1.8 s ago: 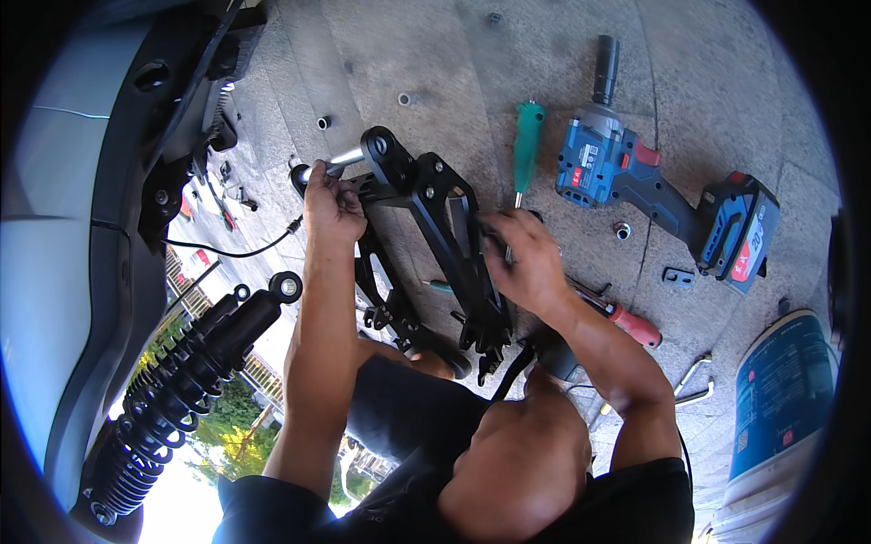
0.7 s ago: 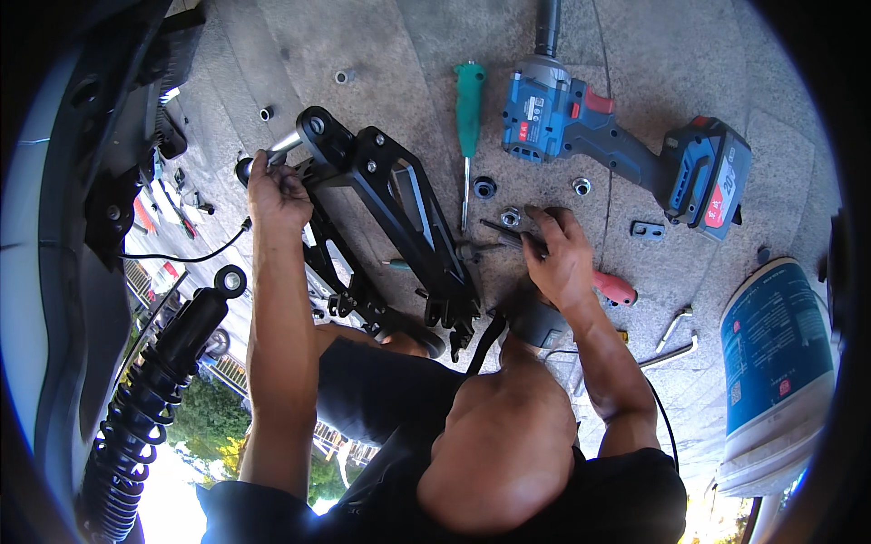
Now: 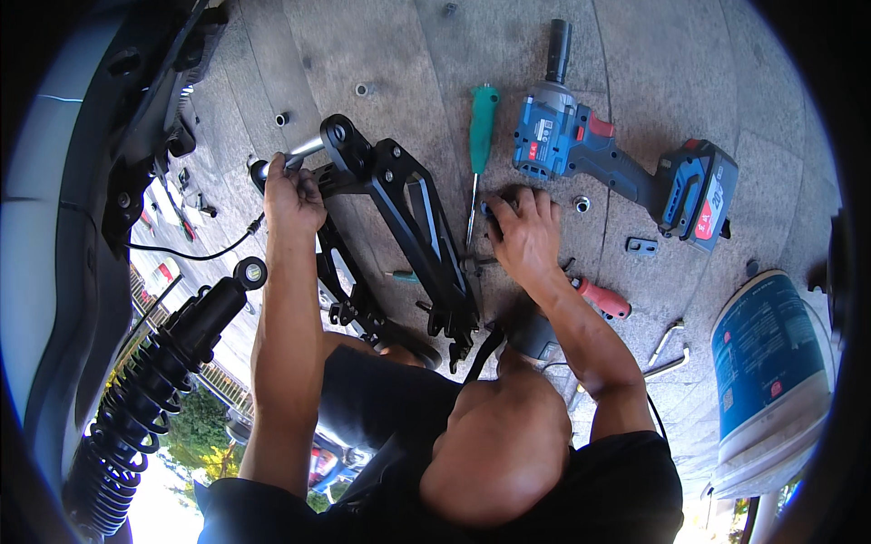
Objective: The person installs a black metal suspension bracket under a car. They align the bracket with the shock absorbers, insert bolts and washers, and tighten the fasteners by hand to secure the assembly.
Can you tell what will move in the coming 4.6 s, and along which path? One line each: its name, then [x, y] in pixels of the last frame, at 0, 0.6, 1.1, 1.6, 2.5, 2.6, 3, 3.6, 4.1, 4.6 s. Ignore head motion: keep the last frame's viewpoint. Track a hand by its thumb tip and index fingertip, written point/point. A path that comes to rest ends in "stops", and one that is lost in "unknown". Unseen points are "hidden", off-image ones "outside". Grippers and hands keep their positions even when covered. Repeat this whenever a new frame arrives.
black metal swingarm bracket: [391, 241] [375, 236] [372, 233] [383, 233] [388, 234] [385, 236] stops
long silver spacer tube: [305, 148] [291, 145] [284, 144] [308, 151] stops
black cylindrical socket: [495, 227] [652, 287] [486, 286] [522, 103] [424, 138] [416, 141] [387, 155] [373, 148] [377, 142] [377, 142]
right hand: [498, 225]/[495, 194] [641, 284]/[645, 272] [487, 290]/[490, 268] [506, 111]/[512, 75] unknown

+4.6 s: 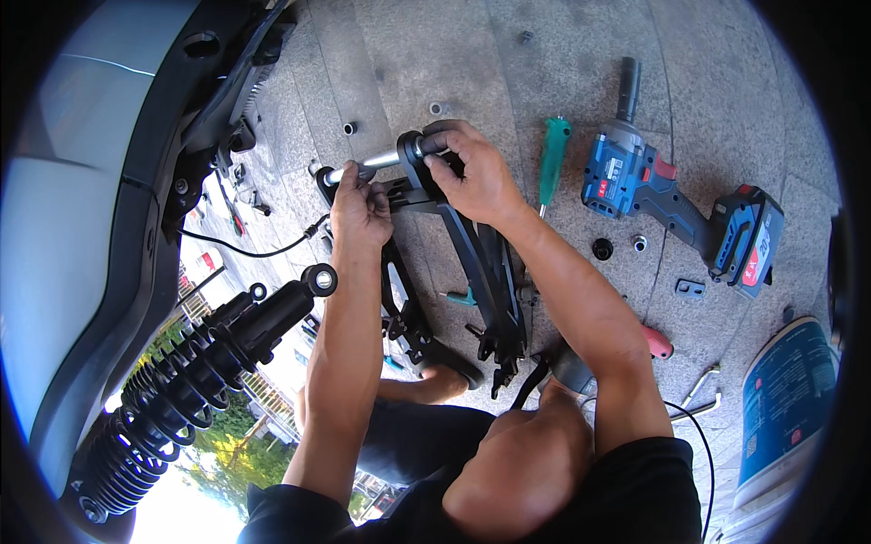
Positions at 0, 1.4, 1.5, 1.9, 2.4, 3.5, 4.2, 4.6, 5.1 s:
long silver spacer tube: [370, 163] [370, 163] [371, 164] [365, 165] [355, 174] [354, 170] [357, 168] [361, 166] [368, 163]
black cylindrical socket: [450, 163] [464, 144] [461, 137] [465, 137] [436, 178] [433, 178] [435, 148] [432, 145] [439, 133]
short silver bushing: [419, 146] [432, 139] [434, 139] [435, 137] [405, 151] [405, 151] [415, 145] [408, 144] [416, 146]
left hand: [348, 160]/[361, 171] [345, 164]/[358, 172] [344, 163]/[357, 172] [337, 167]/[350, 177] [332, 172]/[342, 188] [334, 167]/[344, 179] [336, 167]/[348, 175] stops
right hand: [433, 161]/[431, 148] [437, 144]/[434, 125] [438, 143]/[433, 118] [438, 146]/[432, 122] [439, 184]/[420, 160] [439, 190]/[417, 160] [425, 161]/[422, 131] stops

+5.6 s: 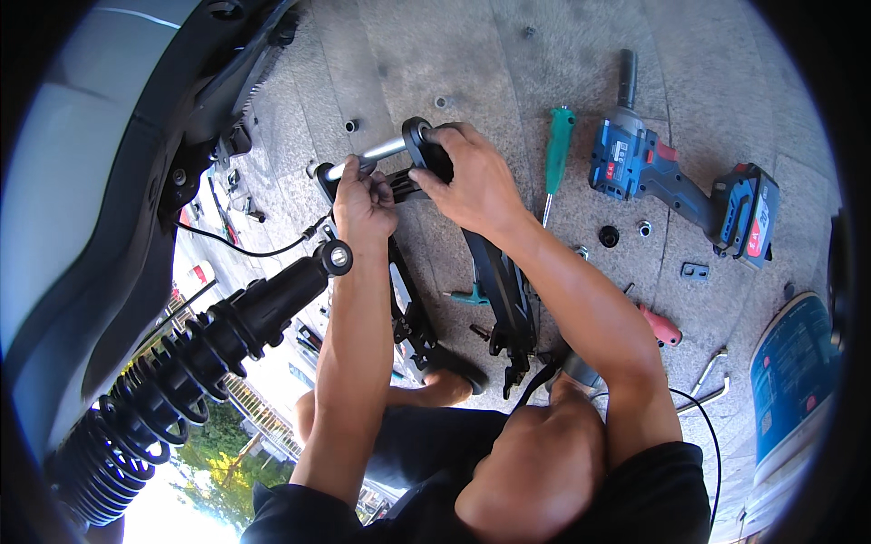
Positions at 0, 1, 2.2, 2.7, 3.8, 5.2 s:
black metal swingarm bracket: [456, 261] [451, 238] [471, 237] [470, 240] [476, 233] [467, 234]
long silver spacer tube: [373, 154] [395, 127] [384, 134] [390, 123] [422, 97] [396, 115]
left hand: [347, 156]/[365, 163] [374, 127]/[386, 125] [383, 134]/[403, 137] [385, 123]/[407, 122] [431, 94]/[449, 96] [476, 222]/[478, 214]
right hand: [421, 172]/[438, 137] [434, 126]/[466, 96] [495, 96]/[526, 70] [493, 100]/[505, 81] [495, 96]/[508, 83] [438, 113]/[468, 91]

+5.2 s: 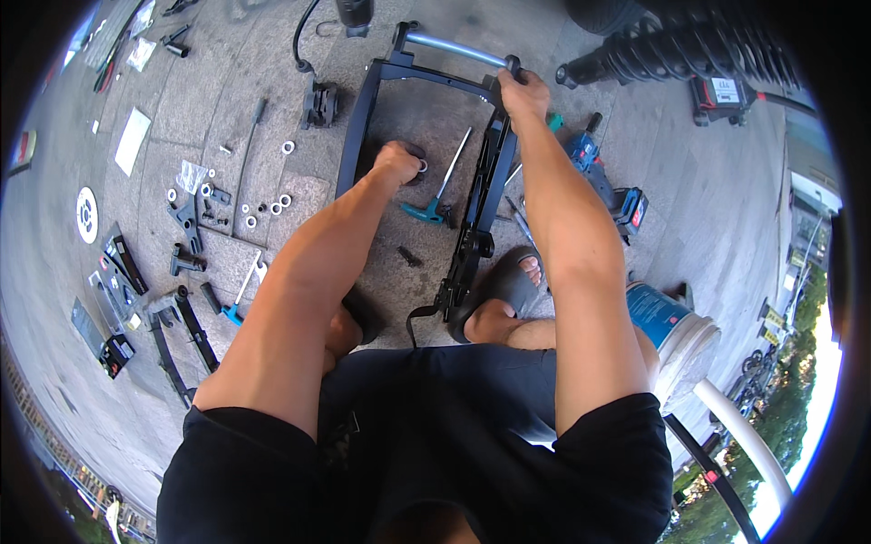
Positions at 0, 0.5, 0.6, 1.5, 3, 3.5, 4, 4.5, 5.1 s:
black metal swingarm bracket: [425, 163] [424, 171] [425, 173] [444, 178] [458, 182] [451, 180] [464, 189] stops
long silver spacer tube: [456, 48] [459, 50] [460, 50] [478, 52] stops
silver spacer ring: [288, 147] [287, 147] [286, 147] [283, 148] [310, 72] [409, 36] [442, 49] [440, 48] hidden
left hand: [421, 162]/[419, 159] [354, 166]/[340, 162] [289, 157]/[280, 158] [282, 150]/[287, 140] [308, 77]/[310, 76] [399, 33]/[406, 31] [425, 46]/[426, 41] [422, 49]/[427, 48] [418, 44]/[422, 40]
right hand: [502, 69]/[513, 73] [504, 69]/[519, 72] [506, 69]/[515, 73] [529, 76]/[535, 80] [534, 77]/[540, 81] [536, 86]/[539, 90] stops

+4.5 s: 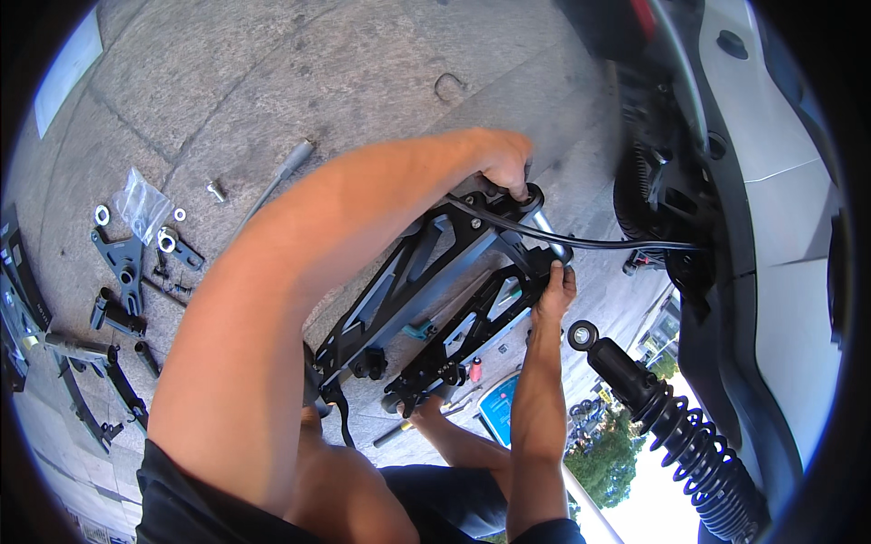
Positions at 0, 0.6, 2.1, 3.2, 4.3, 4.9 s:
long silver spacer tube: [548, 233] [547, 231] [521, 202] stops
black cylindrical socket: hidden hidden hidden hidden [462, 299] [541, 299]
silver spacer ring: [527, 197] hidden hidden [411, 284] [425, 361] [424, 378]
left hand: [520, 200]/[514, 184] [522, 195]/[521, 181] [514, 190]/[511, 174] [404, 289]/[402, 275] [422, 373]/[428, 353] [422, 419]/[416, 392]
right hand: [556, 262]/[554, 261] [555, 260]/[552, 260] [560, 256]/[559, 247] [553, 215]/[561, 203] [455, 316]/[451, 293] [538, 303]/[538, 293]

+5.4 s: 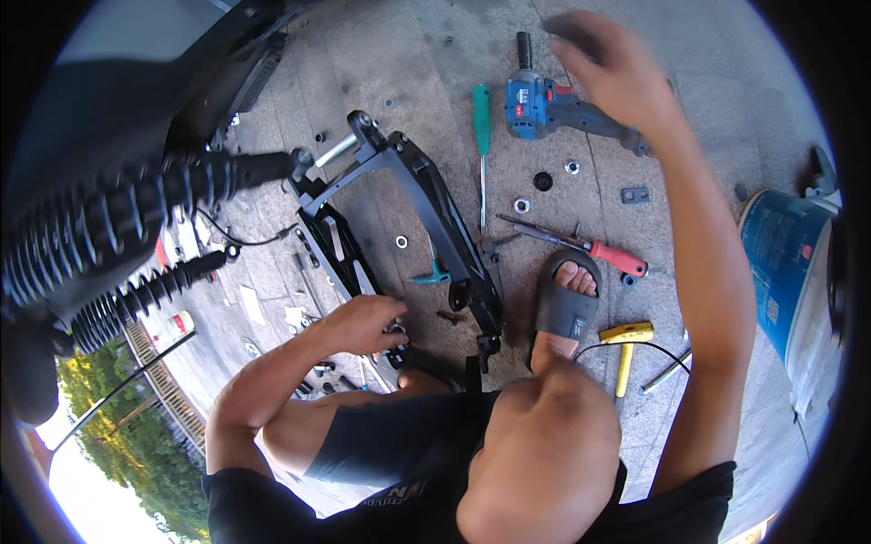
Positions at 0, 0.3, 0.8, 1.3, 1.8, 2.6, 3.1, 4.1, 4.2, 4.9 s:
black metal swingarm bracket: [399, 238] [399, 238] [399, 238] [399, 238] [399, 238] [399, 238] [399, 238] [402, 242] [402, 242] [420, 235]
black cylindrical socket: [578, 38] [688, 110] [557, 150] [491, 196] [399, 242] [395, 248] [347, 130] hidden hidden hidden
silver spacer ring: [396, 328] [434, 288] [375, 287] [340, 287] [317, 286] hidden hidden hidden hidden hidden
left hand: [404, 339]/[401, 321] [436, 300]/[447, 281] [458, 304]/[462, 292] [320, 279]/[328, 279] [313, 293]/[322, 286] [318, 278]/[325, 273] [340, 255]/[346, 253] [354, 279]/[360, 283] [356, 280]/[361, 282] [356, 261]/[371, 246]
right hand: [562, 45]/[558, 28] [673, 111]/[669, 97] [552, 160]/[545, 148] [477, 202]/[473, 188] [402, 253]/[389, 236] [402, 264]/[398, 246] [342, 139]/[351, 132] [317, 136]/[335, 135] [317, 135]/[334, 135] [336, 122]/[350, 124]

